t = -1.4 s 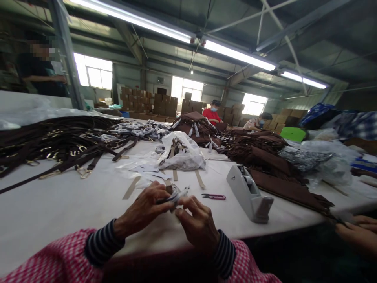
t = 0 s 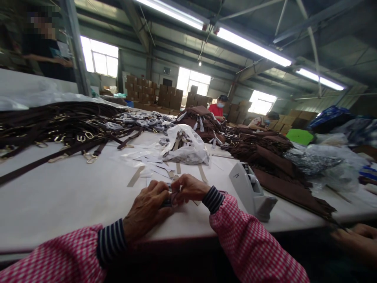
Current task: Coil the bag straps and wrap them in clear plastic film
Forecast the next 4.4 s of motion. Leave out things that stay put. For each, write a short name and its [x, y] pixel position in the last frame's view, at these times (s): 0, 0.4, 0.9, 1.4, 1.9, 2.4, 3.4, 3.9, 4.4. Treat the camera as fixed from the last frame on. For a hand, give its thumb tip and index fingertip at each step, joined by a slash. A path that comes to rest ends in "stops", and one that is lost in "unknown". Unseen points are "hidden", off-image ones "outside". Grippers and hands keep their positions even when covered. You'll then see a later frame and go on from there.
coiled strap wrapped in plastic: [170, 200] [168, 200] [167, 199] [168, 193] [165, 190] [178, 176] [175, 175] [173, 174] [171, 172]
piece of clear tape: hidden hidden hidden hidden hidden hidden [270, 192] [273, 218] [176, 173]
left hand: [173, 208]/[172, 203] [171, 205]/[177, 204] [172, 205]/[175, 204] [169, 206]/[169, 205] [168, 189]/[164, 195] [179, 176]/[176, 182] unknown
right hand: [174, 204]/[173, 200] [171, 203]/[171, 205] [173, 200]/[174, 204] [172, 199]/[173, 204] [176, 194]/[168, 190] [187, 188]/[182, 170] [275, 194]/[277, 198] [267, 210]/[276, 225] [175, 168]/[180, 178]

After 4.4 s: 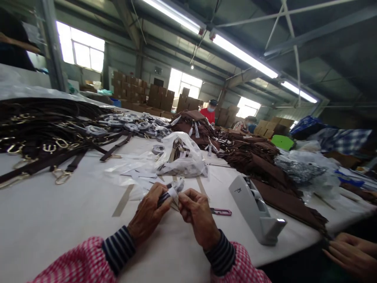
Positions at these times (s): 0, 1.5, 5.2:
coiled strap wrapped in plastic: [170, 193] [165, 224] hidden
left hand: [172, 195]/[169, 200] [172, 236]/[170, 228] outside
right hand: [177, 192]/[181, 202] [179, 212]/[171, 216] [178, 250]/[165, 263]

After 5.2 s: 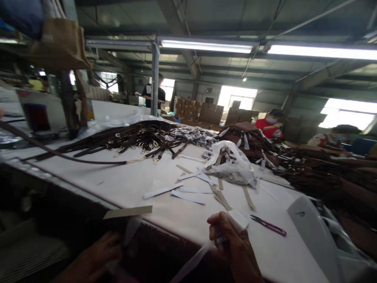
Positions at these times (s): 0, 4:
long clear plastic sleeve: [197, 256] [137, 230]
left hand: [126, 257]/[130, 251] [159, 206]/[154, 211]
right hand: [221, 212]/[212, 222] [147, 216]/[145, 231]

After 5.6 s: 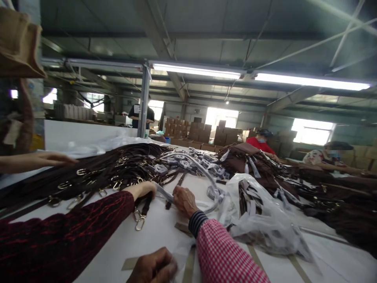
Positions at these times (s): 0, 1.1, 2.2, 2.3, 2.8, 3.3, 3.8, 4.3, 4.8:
brown strap with gold buckle and clasps: [175, 193] [195, 169] hidden hidden hidden hidden outside hidden hidden
right hand: [176, 195]/[174, 195] [208, 141]/[212, 139] unknown

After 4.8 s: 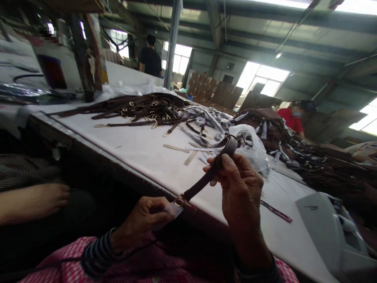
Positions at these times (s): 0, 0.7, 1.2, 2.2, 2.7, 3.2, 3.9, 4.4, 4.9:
long clear plastic sleeve: [172, 211] [176, 210] [173, 214] [178, 215] [179, 223] [190, 212] [177, 226] [178, 219] [176, 212]
brown strap with gold buckle and clasps: [230, 143] [233, 146] [243, 154] [233, 159] [219, 171] [225, 174] [214, 172] [216, 170] [219, 172]
left hand: [175, 216]/[171, 218] [179, 215]/[174, 218] [185, 214]/[182, 219] [195, 204]/[197, 211] [206, 214]/[201, 201] unknown
right hand: [223, 155]/[220, 158] [226, 159]/[224, 163] [244, 160]/[241, 164] [221, 177]/[218, 174] [207, 199]/[202, 190] [209, 198]/[204, 191] [208, 198]/[204, 188] [205, 198]/[204, 189] [205, 205]/[204, 196]

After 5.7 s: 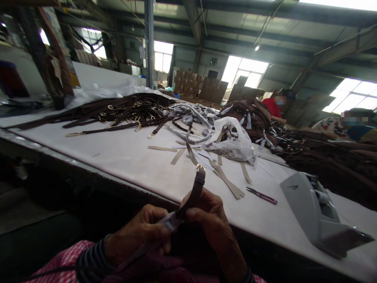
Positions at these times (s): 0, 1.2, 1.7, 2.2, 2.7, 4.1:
long clear plastic sleeve: [163, 226] [169, 211] [166, 211] [165, 212] [166, 213] [183, 199]
brown strap with gold buckle and clasps: [200, 171] [205, 173] [205, 176] [206, 179] [208, 179] [215, 191]
left hand: [172, 229]/[173, 233] [181, 217]/[181, 218] [176, 217]/[180, 212] [176, 217]/[179, 217] [178, 221]/[183, 217] [197, 210]/[197, 213]
right hand: [187, 213]/[186, 205] [185, 213]/[186, 205] [184, 220]/[183, 210] [180, 216]/[180, 209] [181, 215]/[182, 210] [219, 187]/[211, 183]

